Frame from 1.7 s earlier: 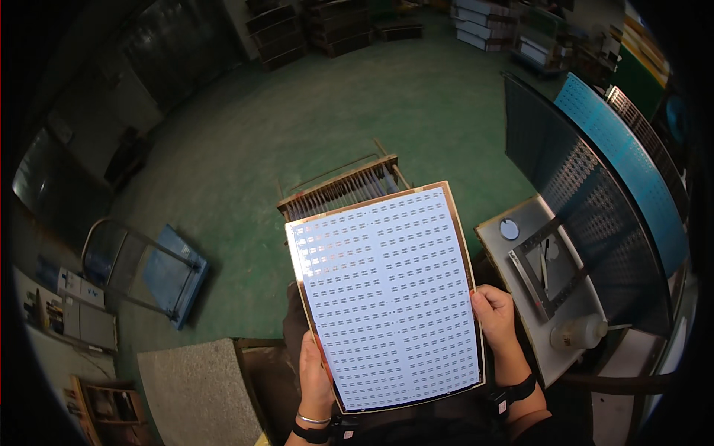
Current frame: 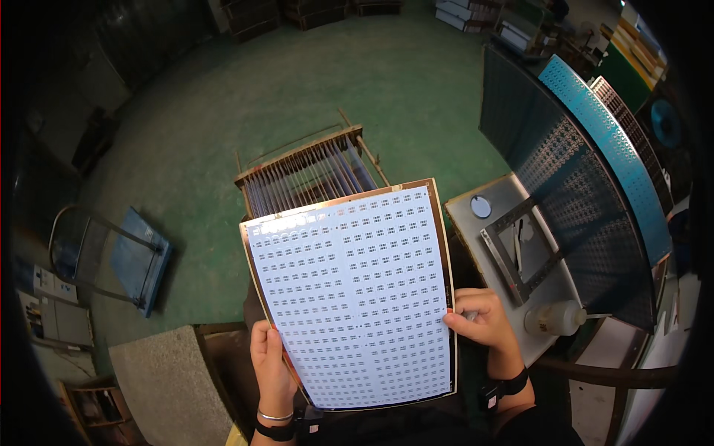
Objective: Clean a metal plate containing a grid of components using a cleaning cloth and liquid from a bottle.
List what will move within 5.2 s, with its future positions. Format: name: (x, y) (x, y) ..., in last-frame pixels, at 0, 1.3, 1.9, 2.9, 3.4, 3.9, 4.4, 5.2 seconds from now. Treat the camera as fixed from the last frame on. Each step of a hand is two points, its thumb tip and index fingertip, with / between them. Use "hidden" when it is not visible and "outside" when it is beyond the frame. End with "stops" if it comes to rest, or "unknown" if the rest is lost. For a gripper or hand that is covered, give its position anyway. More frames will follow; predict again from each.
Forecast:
copper-edged panel with pale blue component grid: (355, 303) (382, 286) (351, 281) (364, 286) (365, 286) (369, 288) (367, 293) (381, 312)
small white cleaning cloth: hidden hidden hidden hidden hidden hidden (480, 434) (360, 335)
left hand: (269, 328)/(280, 326) (309, 329)/(311, 300) (295, 322)/(294, 292) (302, 323)/(299, 293) (303, 321)/(300, 294) (305, 322)/(302, 294) (304, 325)/(303, 297) (287, 319)/(318, 302)
right hand: (443, 319)/(449, 321) (459, 258)/(451, 243) outside outside outside outside (537, 442)/outside (357, 341)/(350, 333)

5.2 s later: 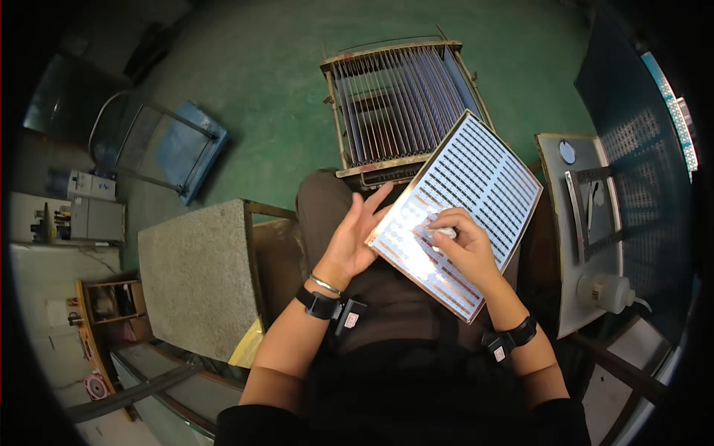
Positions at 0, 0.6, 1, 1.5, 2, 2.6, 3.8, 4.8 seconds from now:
copper-edged panel with pale blue component grid: (466, 214) (450, 203) (441, 206) (442, 215) (439, 213) (440, 212) (448, 221) (451, 224)
small white cleaning cloth: (440, 233) (413, 210) (416, 211) (384, 207) (376, 220) (377, 204) (388, 215) (385, 209)
left hand: (364, 197)/(398, 190) (383, 221)/(384, 192) (374, 213)/(384, 188) (392, 240)/(396, 210) (392, 236)/(391, 205) (393, 239)/(395, 207) (398, 243)/(398, 208) (401, 241)/(400, 207)
right hand: (434, 240)/(429, 228) (422, 214)/(419, 209) (423, 197)/(422, 192) (391, 220)/(380, 210) (389, 223)/(374, 212) (388, 229)/(370, 213) (397, 237)/(380, 218) (395, 227)/(379, 212)

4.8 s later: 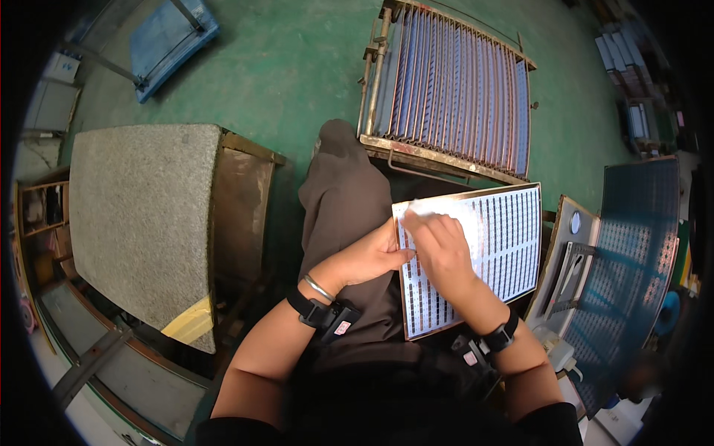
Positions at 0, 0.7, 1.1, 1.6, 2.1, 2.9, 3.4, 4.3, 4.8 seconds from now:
small white cleaning cloth: (414, 213) (416, 231) (412, 212) (423, 236) (430, 231) (411, 217) (411, 223) (411, 217) (416, 225)
right hand: (416, 238)/(408, 216) (417, 254)/(410, 233) (412, 242)/(406, 222) (422, 253)/(416, 240) (423, 243)/(432, 233) (416, 234)/(410, 216) (417, 235)/(413, 217) (418, 242)/(411, 220) (420, 246)/(413, 224)

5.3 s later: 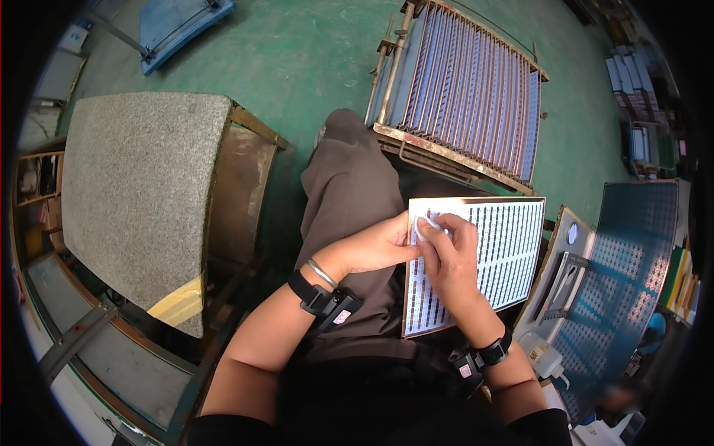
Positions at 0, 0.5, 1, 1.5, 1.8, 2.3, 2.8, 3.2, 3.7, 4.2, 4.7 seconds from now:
small white cleaning cloth: (426, 225) (422, 209) (426, 223) (433, 231) (442, 225) (425, 219) (423, 241) (422, 231) (421, 246) (426, 226) (427, 210)
right hand: (429, 242)/(426, 221) (425, 236)/(422, 211) (427, 245)/(424, 220) (438, 250)/(434, 230) (446, 243)/(445, 222) (427, 241)/(424, 218) (429, 262)/(424, 241) (427, 250)/(423, 230) (424, 265)/(422, 245) (429, 240)/(427, 221) (428, 236)/(425, 217)

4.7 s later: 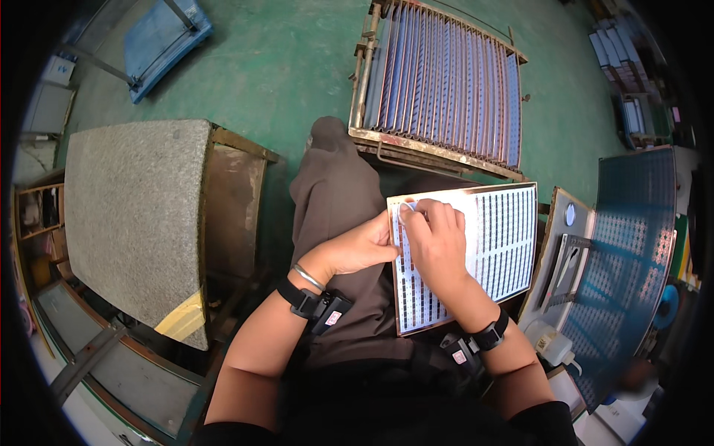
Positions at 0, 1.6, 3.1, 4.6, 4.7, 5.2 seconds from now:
copper-edged panel with pale blue component grid: (469, 256) (533, 211) (492, 221) (612, 101) (586, 98) (563, 106)
left hand: (401, 254)/(419, 208) (418, 312)/(425, 264) (338, 274)/(355, 241) (347, 229)/(354, 216) (350, 229)/(356, 218) (344, 221)/(345, 210)
right hand: (412, 233)/(406, 214) (549, 274)/(538, 254) (542, 229)/(557, 224) (598, 180)/(594, 181) (580, 163)/(577, 163) (571, 141)/(567, 150)

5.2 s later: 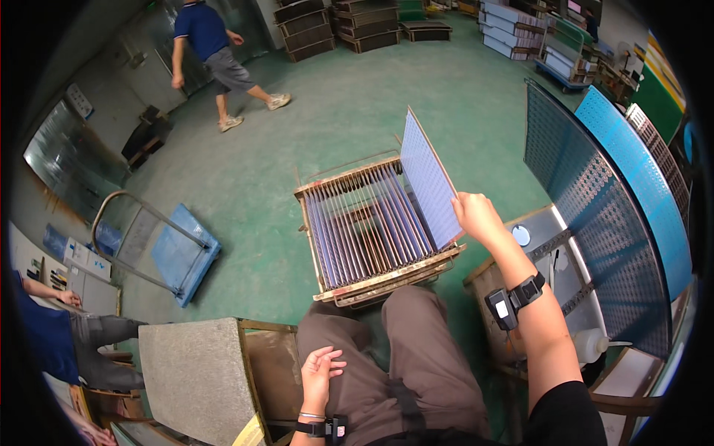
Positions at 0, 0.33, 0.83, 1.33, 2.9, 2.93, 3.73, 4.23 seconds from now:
copper-edged panel with pale blue component grid: (430, 182) (427, 182) (423, 182) (416, 204) hidden hidden hidden hidden
left hand: (328, 355)/(330, 349) (326, 355)/(329, 349) (327, 356)/(330, 349) (327, 356)/(329, 350) (295, 351)/(308, 334) (292, 351)/(305, 334) (290, 352)/(304, 334) (297, 354)/(309, 336)
right hand: (454, 199)/(461, 206) (450, 195)/(457, 201) (446, 196)/(454, 202) (428, 228)/(429, 231) (442, 289)/(430, 294) (440, 290)/(428, 294) (438, 293)/(426, 297) (442, 296)/(429, 302)

